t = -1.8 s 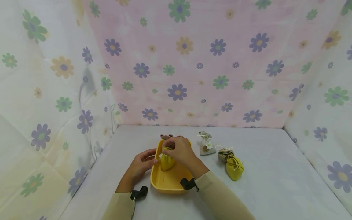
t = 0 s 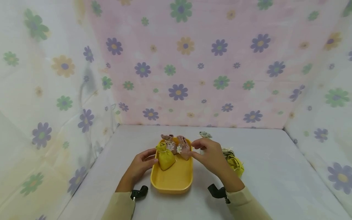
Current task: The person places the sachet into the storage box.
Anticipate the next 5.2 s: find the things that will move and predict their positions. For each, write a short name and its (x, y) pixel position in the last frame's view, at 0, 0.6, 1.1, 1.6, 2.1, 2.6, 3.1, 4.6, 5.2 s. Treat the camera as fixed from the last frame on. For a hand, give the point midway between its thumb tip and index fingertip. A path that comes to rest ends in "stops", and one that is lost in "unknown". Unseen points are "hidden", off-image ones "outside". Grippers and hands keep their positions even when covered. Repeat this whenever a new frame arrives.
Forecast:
yellow drawstring sachet: (237, 167) (237, 167) (237, 167) (237, 167) (237, 167) (234, 169) (235, 168) (230, 163) (221, 159)
right hand: (186, 150) (205, 150) (222, 153) (234, 156) (234, 162) (233, 163) (232, 161) (227, 152) (218, 149)

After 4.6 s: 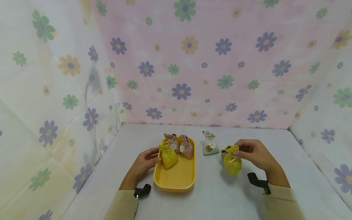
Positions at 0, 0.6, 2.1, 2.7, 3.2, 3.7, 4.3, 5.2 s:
yellow drawstring sachet: (232, 163) (223, 159) (201, 151) (190, 154) (186, 158) (185, 160) stops
right hand: (230, 151) (221, 149) (198, 141) (187, 145) (182, 148) (181, 150) stops

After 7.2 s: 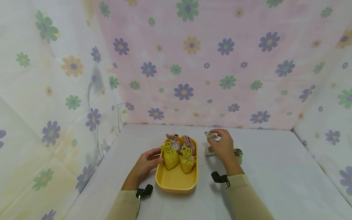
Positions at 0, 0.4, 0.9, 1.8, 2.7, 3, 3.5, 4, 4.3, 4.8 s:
pale white-green sachet: (210, 145) (210, 145) (209, 146) (209, 148) (209, 147) (208, 147) (208, 143) (207, 143) (207, 143) (203, 143)

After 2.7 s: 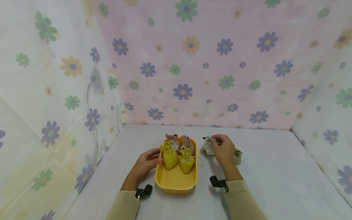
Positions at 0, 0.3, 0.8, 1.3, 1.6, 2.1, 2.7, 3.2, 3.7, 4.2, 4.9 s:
pale white-green sachet: (208, 147) (208, 146) (207, 143) (206, 142) (206, 142) (202, 143) (194, 147) (184, 157) (175, 164) (170, 170) (167, 175)
right hand: (208, 138) (208, 136) (209, 132) (208, 131) (206, 131) (201, 132) (192, 137) (180, 145) (169, 154) (163, 160) (161, 164)

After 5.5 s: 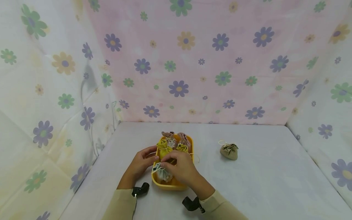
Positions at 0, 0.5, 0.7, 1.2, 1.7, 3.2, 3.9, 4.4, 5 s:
right hand: (157, 163) (161, 158) (165, 157) (181, 149) (200, 144) (224, 147) (225, 146) (225, 146) (224, 143)

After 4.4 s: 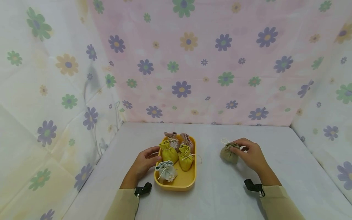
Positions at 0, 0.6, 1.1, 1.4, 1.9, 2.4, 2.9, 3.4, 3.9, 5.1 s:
olive khaki sachet: (229, 153) (229, 151) (226, 150) (223, 151) (218, 153) (210, 154) (201, 156) (191, 161) (185, 163) (182, 172)
right hand: (227, 147) (227, 144) (224, 143) (221, 144) (215, 145) (206, 147) (196, 149) (185, 153) (180, 157) (179, 166)

